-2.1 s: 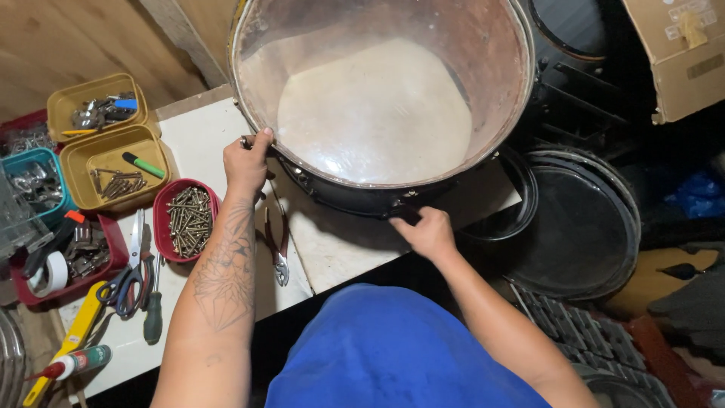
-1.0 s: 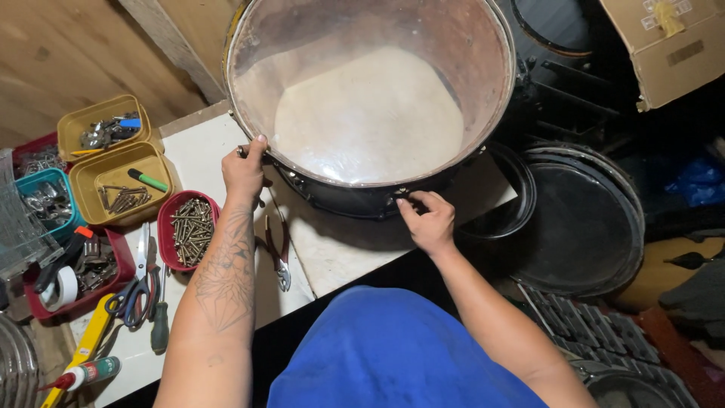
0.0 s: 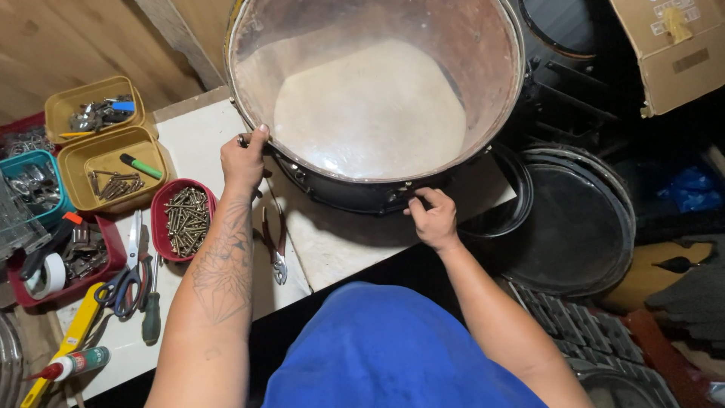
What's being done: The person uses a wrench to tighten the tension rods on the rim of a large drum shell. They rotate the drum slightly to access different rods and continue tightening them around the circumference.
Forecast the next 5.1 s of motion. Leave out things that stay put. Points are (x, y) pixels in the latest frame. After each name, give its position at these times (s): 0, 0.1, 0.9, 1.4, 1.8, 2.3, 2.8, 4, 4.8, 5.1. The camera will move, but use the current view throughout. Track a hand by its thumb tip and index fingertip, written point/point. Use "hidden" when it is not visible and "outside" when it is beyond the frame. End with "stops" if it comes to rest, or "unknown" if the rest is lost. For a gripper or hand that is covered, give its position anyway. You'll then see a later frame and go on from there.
large black drum with clear head: (375, 82) (375, 82) (375, 82) (376, 82) (377, 82) (377, 82) (377, 79) (397, 73) (413, 71) (414, 67)
small silver wrench: (242, 142) (243, 141) (242, 142) (242, 142) (243, 142) (243, 143) (241, 142) (421, 221) (400, 186) (397, 184)
left hand: (260, 129)/(260, 143) (262, 128)/(261, 143) (259, 128)/(260, 142) (264, 127)/(263, 142) (264, 129)/(263, 141) (265, 128)/(265, 142) (264, 127)/(264, 141) (428, 198)/(419, 200) (404, 184)/(404, 188) (402, 186)/(393, 194)
right hand: (414, 199)/(412, 198) (413, 200)/(411, 197) (402, 200)/(406, 198) (400, 194)/(408, 193) (403, 194)/(407, 193) (401, 193)/(408, 194) (400, 193)/(403, 193) (445, 170)/(433, 192) (424, 159)/(401, 181) (425, 161)/(403, 180)

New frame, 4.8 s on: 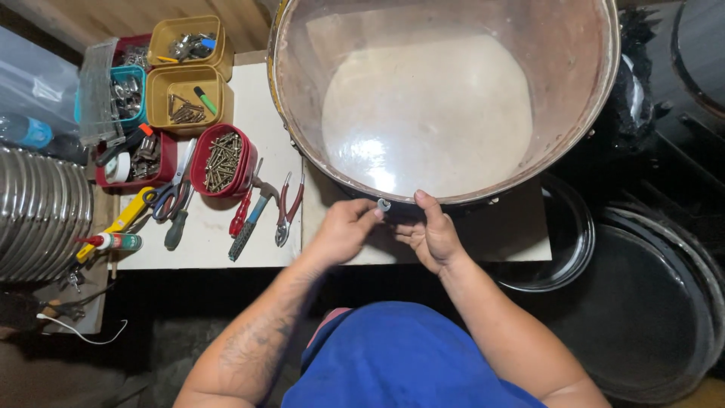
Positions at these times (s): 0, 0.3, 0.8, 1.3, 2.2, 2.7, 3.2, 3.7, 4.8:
small silver wrench: (377, 210) (371, 208) (400, 244) (394, 246) (395, 246) (363, 204) (398, 243) (372, 209) (393, 248)
left hand: (380, 210)/(383, 213) (372, 212)/(368, 215) (398, 223)/(395, 224) (399, 221)/(396, 224) (393, 220)/(390, 221) (363, 212)/(361, 214) (392, 216)/(389, 218) (375, 217)/(374, 216) (395, 219)/(391, 218)

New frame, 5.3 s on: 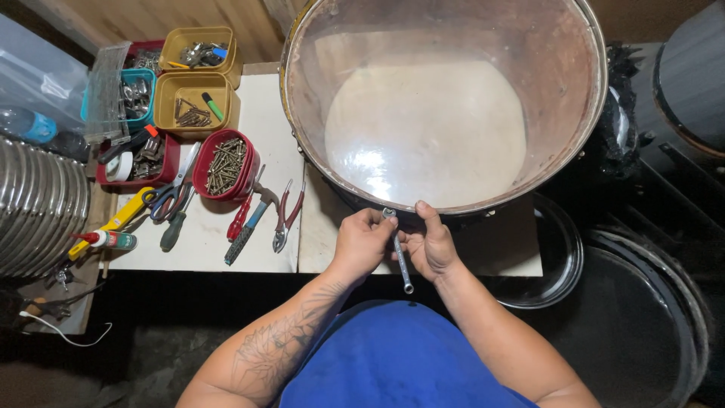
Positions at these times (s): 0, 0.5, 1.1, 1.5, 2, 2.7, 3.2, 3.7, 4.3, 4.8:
small silver wrench: (399, 252) (364, 230) (370, 227) (371, 231) (355, 236) (361, 218) (351, 211) (363, 231) (372, 233) (371, 231)
left hand: (398, 222)/(395, 225) (376, 224)/(372, 217) (383, 220)/(376, 218) (382, 219)/(381, 222) (365, 241)/(357, 234) (374, 221)/(366, 223) (377, 222)/(363, 221) (382, 222)/(376, 214) (380, 219)/(379, 220) (379, 217)/(377, 220)
right hand: (416, 204)/(394, 216) (416, 202)/(401, 217) (413, 205)/(412, 216) (413, 205)/(413, 217) (412, 202)/(412, 218) (411, 202)/(405, 213) (412, 205)/(395, 212) stops

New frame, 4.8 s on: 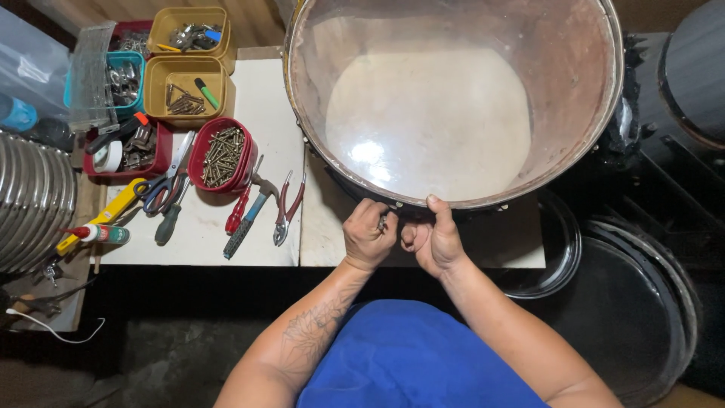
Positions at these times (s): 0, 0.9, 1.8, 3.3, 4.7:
small silver wrench: (382, 224) (387, 220) (394, 222) (370, 234) (407, 259)
left hand: (389, 210)/(388, 213) (408, 206)/(393, 209) (403, 206)/(397, 206) (396, 210)/(393, 216) (426, 238)/(425, 242)
right hand: (428, 197)/(408, 204) (426, 196)/(407, 207) (429, 192)/(402, 209) (427, 194)/(409, 201) (427, 196)/(400, 225)

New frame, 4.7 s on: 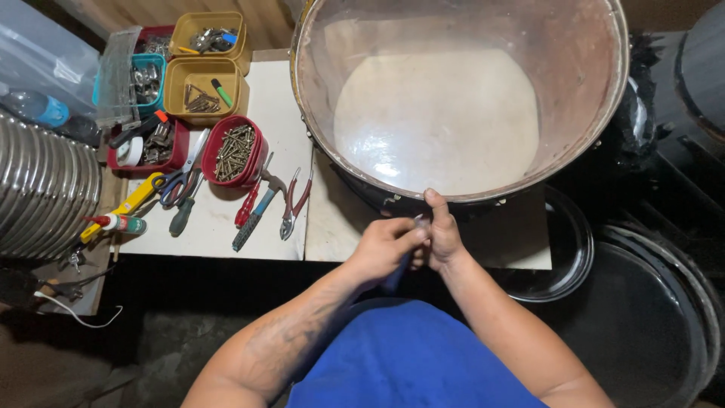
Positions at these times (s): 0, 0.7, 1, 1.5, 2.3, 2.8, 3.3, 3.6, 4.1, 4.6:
large black drum with clear head: (459, 90) (457, 91) (454, 95) (448, 94) (449, 95) (452, 96) (452, 90) (453, 89) (455, 90) (453, 103)
small silver wrench: (406, 252) (352, 222) (351, 219) (347, 219) (348, 218) (349, 218) (346, 218) (342, 217) (335, 215) (320, 218)
metal tension rod: (395, 198) (395, 198) (395, 198) (394, 197) (394, 197) (390, 194) (368, 185) (412, 189) (377, 198) (359, 191)
left hand: (425, 231)/(425, 236) (374, 176)/(370, 191) (372, 175)/(371, 189) (370, 173)/(369, 191) (373, 175)/(371, 194) (372, 175)/(371, 194) (369, 174)/(369, 193) (370, 174)/(370, 194) (367, 171)/(366, 195) (351, 202)/(350, 210)
right hand: (426, 190)/(400, 218) (428, 187)/(398, 200) (385, 216)/(405, 224) (392, 209)/(400, 213) (391, 203)/(401, 205) (387, 201)/(392, 203) (381, 183)/(386, 188) (446, 183)/(438, 182) (411, 192)/(400, 181) (394, 186)/(381, 175)

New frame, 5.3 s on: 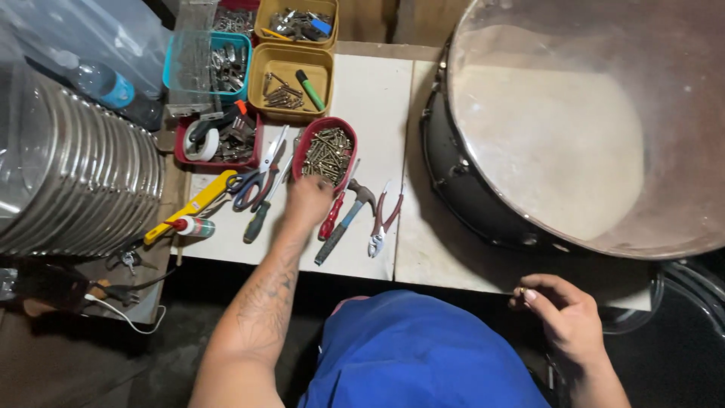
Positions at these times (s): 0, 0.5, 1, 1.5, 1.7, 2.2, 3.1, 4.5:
metal tension rod: (519, 294) (501, 289) (483, 285) (468, 281) (465, 275) (426, 250) (379, 244) (456, 301)
left hand: (330, 190)/(330, 182) (310, 155)/(330, 139) (311, 154)/(316, 162) (304, 134)/(301, 136) (299, 136)/(298, 139) (294, 152)/(297, 142) (378, 245)/(383, 234) (451, 303)/(454, 295)
right hand: (526, 292)/(522, 284) (508, 288)/(506, 281) (489, 286)/(488, 278) (477, 282)/(476, 274) (475, 273)/(473, 266) (420, 247)/(429, 239) (381, 245)/(385, 238) (467, 298)/(464, 295)

